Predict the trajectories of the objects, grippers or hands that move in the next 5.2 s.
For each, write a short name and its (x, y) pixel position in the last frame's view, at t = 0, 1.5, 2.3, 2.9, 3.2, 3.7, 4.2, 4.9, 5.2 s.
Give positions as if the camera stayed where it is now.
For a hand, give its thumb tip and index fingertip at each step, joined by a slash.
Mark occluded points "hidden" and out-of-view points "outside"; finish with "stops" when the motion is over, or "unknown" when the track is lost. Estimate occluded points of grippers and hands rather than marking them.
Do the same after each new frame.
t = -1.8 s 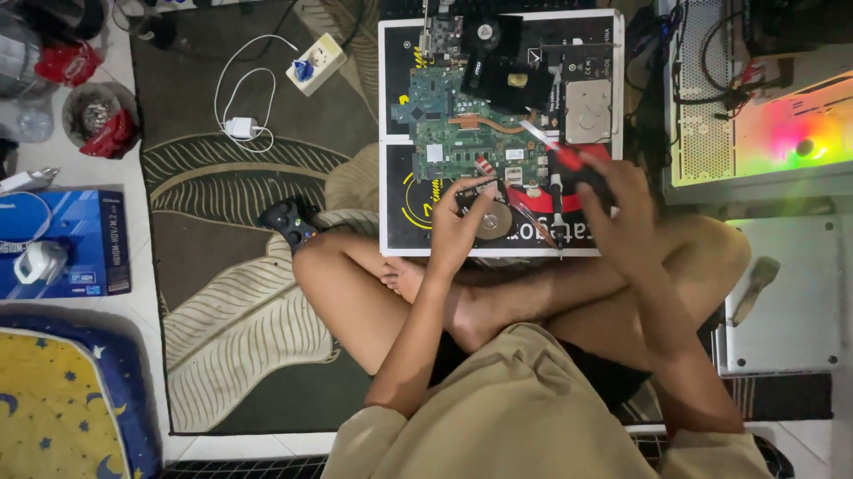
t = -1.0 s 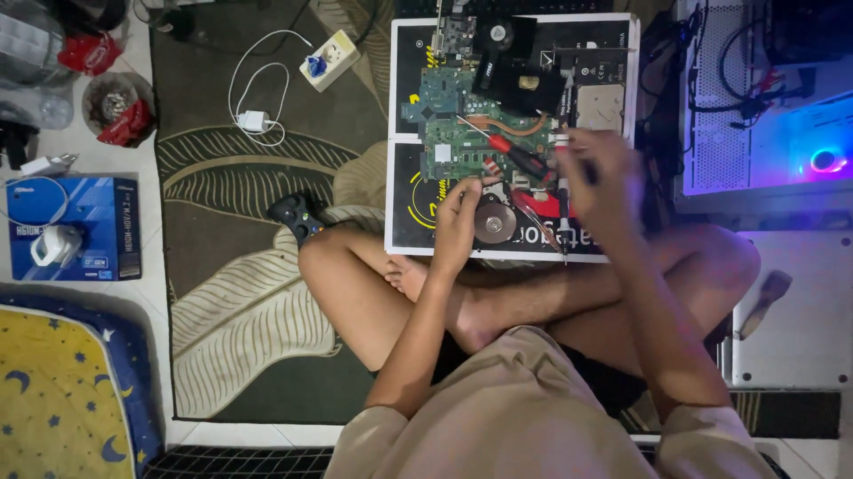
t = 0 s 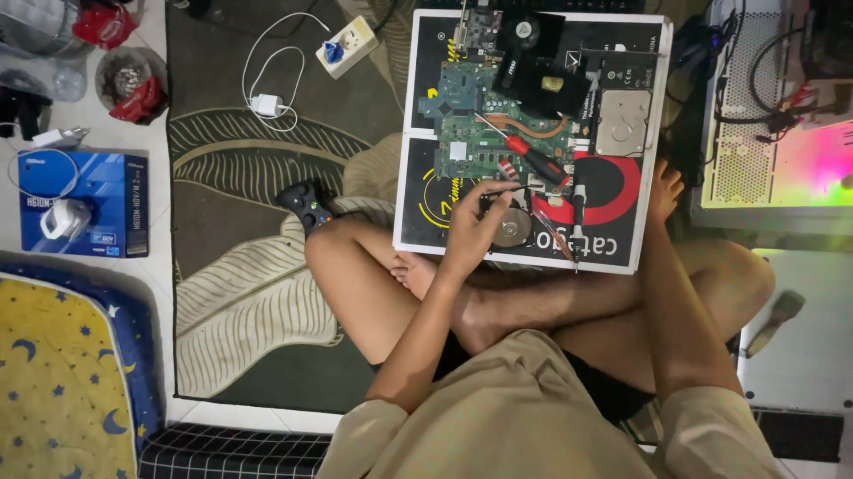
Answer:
open hard drive with exposed platter: (508, 220) (502, 216) (520, 202) (518, 200) (515, 202) (509, 206) (505, 204) stops
left hand: (506, 199)/(517, 189) (518, 218)/(514, 201) (516, 220)/(517, 209) (510, 216)/(512, 211) (506, 211)/(509, 209) (528, 206)/(512, 180) (523, 204)/(509, 188) (517, 200)/(508, 186) (514, 202)/(493, 178)
right hand: (645, 184)/(663, 161) (491, 166)/(483, 154) (425, 140)/(428, 143) (429, 137)/(430, 135) (460, 155)/(462, 139) (602, 208)/(606, 208) (609, 202)/(614, 201) (597, 139)/(596, 125) (589, 131)/(596, 125)

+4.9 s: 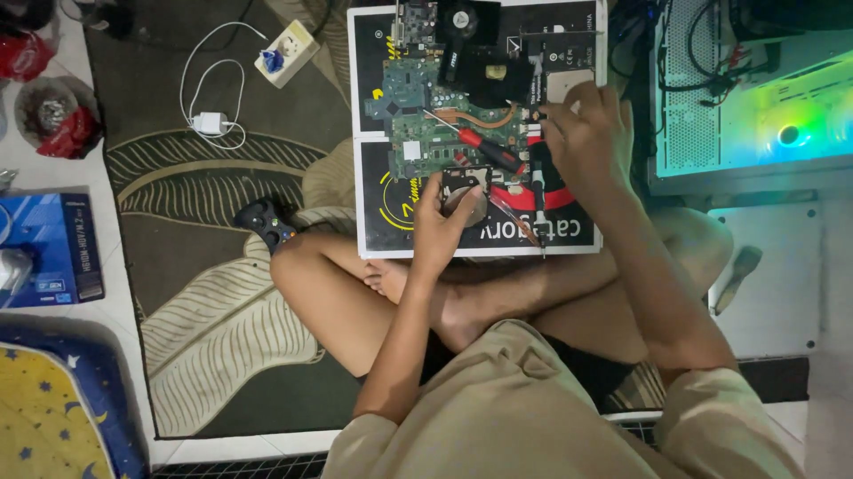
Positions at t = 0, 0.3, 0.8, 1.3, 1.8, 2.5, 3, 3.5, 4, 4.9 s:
open hard drive with exposed platter: (464, 196) (464, 195) (466, 198) (463, 197) (467, 197) (474, 206) (481, 205) (477, 195) (481, 225) (459, 262)
left hand: (476, 194)/(465, 180) (474, 196)/(451, 173) (476, 197)/(456, 177) (474, 197)/(458, 176) (485, 195)/(465, 172) (493, 215)/(472, 190) (470, 203)/(459, 182) (461, 201)/(449, 168) (484, 233)/(459, 187) (457, 264)/(438, 236)
right hand: (547, 122)/(544, 109) (539, 115)/(545, 108) (544, 117)/(546, 113) (538, 132)/(544, 119) (599, 157)/(599, 161) (545, 191)/(538, 178) (583, 171)/(583, 168) (572, 169)/(578, 167) (584, 162)/(584, 156) (514, 195)/(519, 193)

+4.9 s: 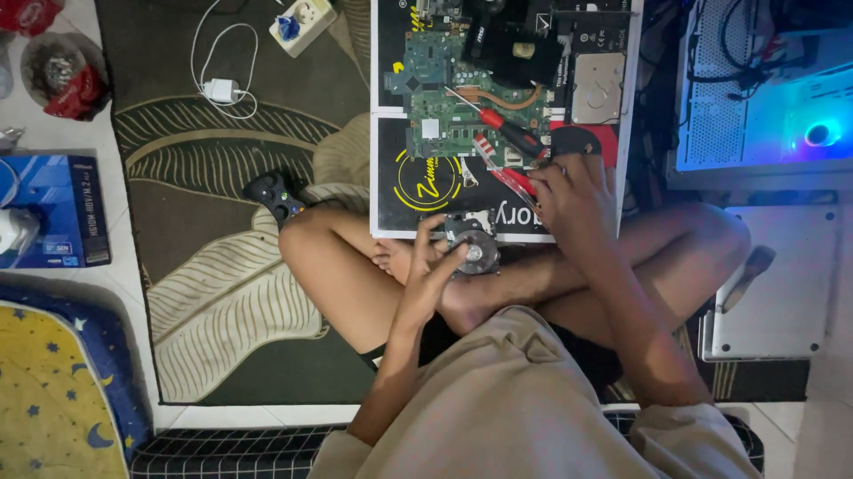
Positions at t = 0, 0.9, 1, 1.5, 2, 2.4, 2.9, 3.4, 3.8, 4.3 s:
open hard drive with exposed platter: (471, 245) (515, 228) (514, 230) (515, 236) (511, 237) (510, 237) (503, 235) (498, 235) stops
small metal hard drive part: hidden (563, 214) (564, 210) (515, 205) (505, 205) (504, 202) (501, 202) (496, 200) (482, 203) (495, 207)
left hand: (468, 247)/(450, 217) (500, 229)/(498, 193) (500, 231)/(498, 193) (499, 230)/(503, 202) (500, 232)/(502, 206) (497, 230)/(502, 204) (491, 228)/(494, 205) (486, 223)/(489, 206) (465, 214)/(468, 207) (480, 212)/(473, 209)
right hand: (531, 179)/(536, 177) (560, 223)/(563, 200) (560, 221)/(562, 199) (520, 214)/(523, 205) (509, 211)/(515, 200) (503, 207)/(510, 200) (508, 211)/(510, 203) (507, 206)/(498, 205) (502, 215)/(481, 206) (523, 229)/(515, 209)

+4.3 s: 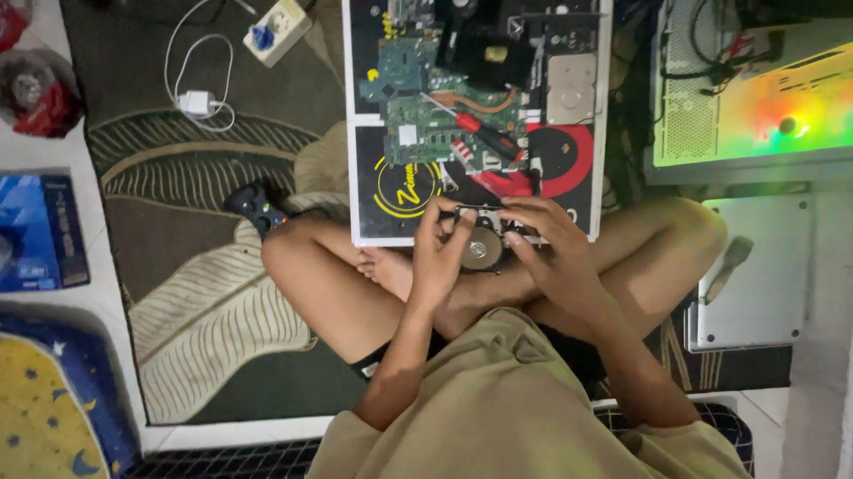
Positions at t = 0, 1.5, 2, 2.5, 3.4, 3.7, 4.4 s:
left hand: (468, 215)/(461, 212) (485, 200)/(480, 194) stops

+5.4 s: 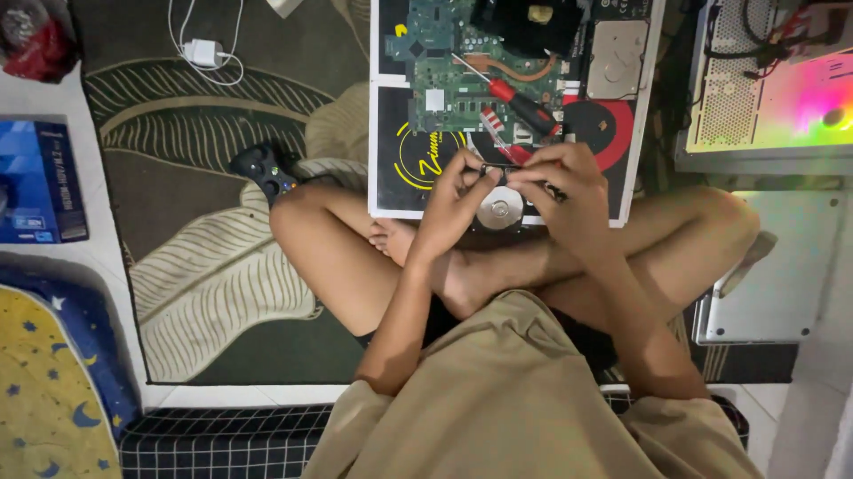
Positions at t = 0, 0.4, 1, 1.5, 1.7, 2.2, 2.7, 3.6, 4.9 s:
black and silver precision screwdriver: hidden hidden hidden hidden hidden hidden (564, 161) (564, 161) (599, 143)
right hand: (508, 178)/(511, 173) (504, 182)/(506, 175) (497, 182)/(497, 175) (497, 182)/(498, 173) (499, 178)/(499, 174) (499, 179)/(499, 175) (498, 195)/(495, 186) (570, 151)/(576, 146) (573, 167)/(659, 112)

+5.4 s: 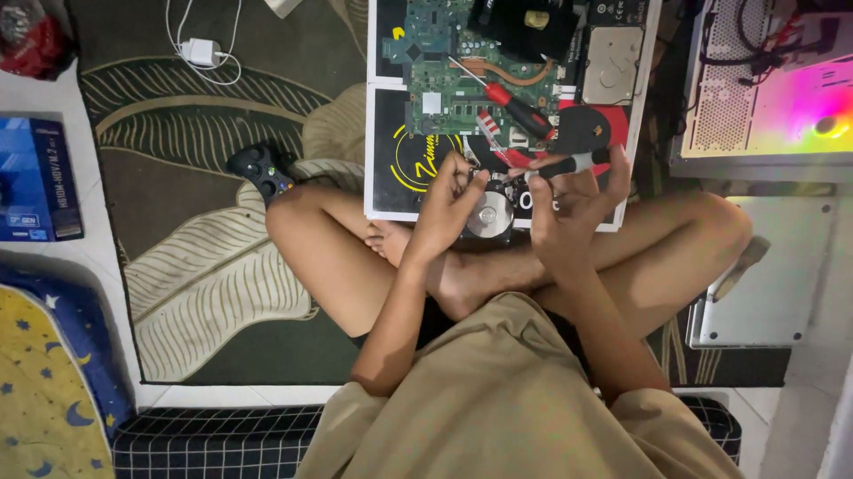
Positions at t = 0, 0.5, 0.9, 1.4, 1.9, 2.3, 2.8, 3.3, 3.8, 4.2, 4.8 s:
black and silver precision screwdriver: (566, 165) (557, 165) (559, 166) (557, 169) (556, 173) (555, 171) (553, 171) (525, 184) stops
right hand: (540, 187)/(625, 162) (534, 185)/(613, 167) (539, 181)/(619, 163) (538, 183)/(615, 168) (530, 182)/(605, 171) (531, 184)/(608, 171) (528, 185)/(597, 168) (491, 182)/(517, 165) (503, 192)/(537, 174) (502, 188)/(533, 176) (508, 191)/(543, 170)

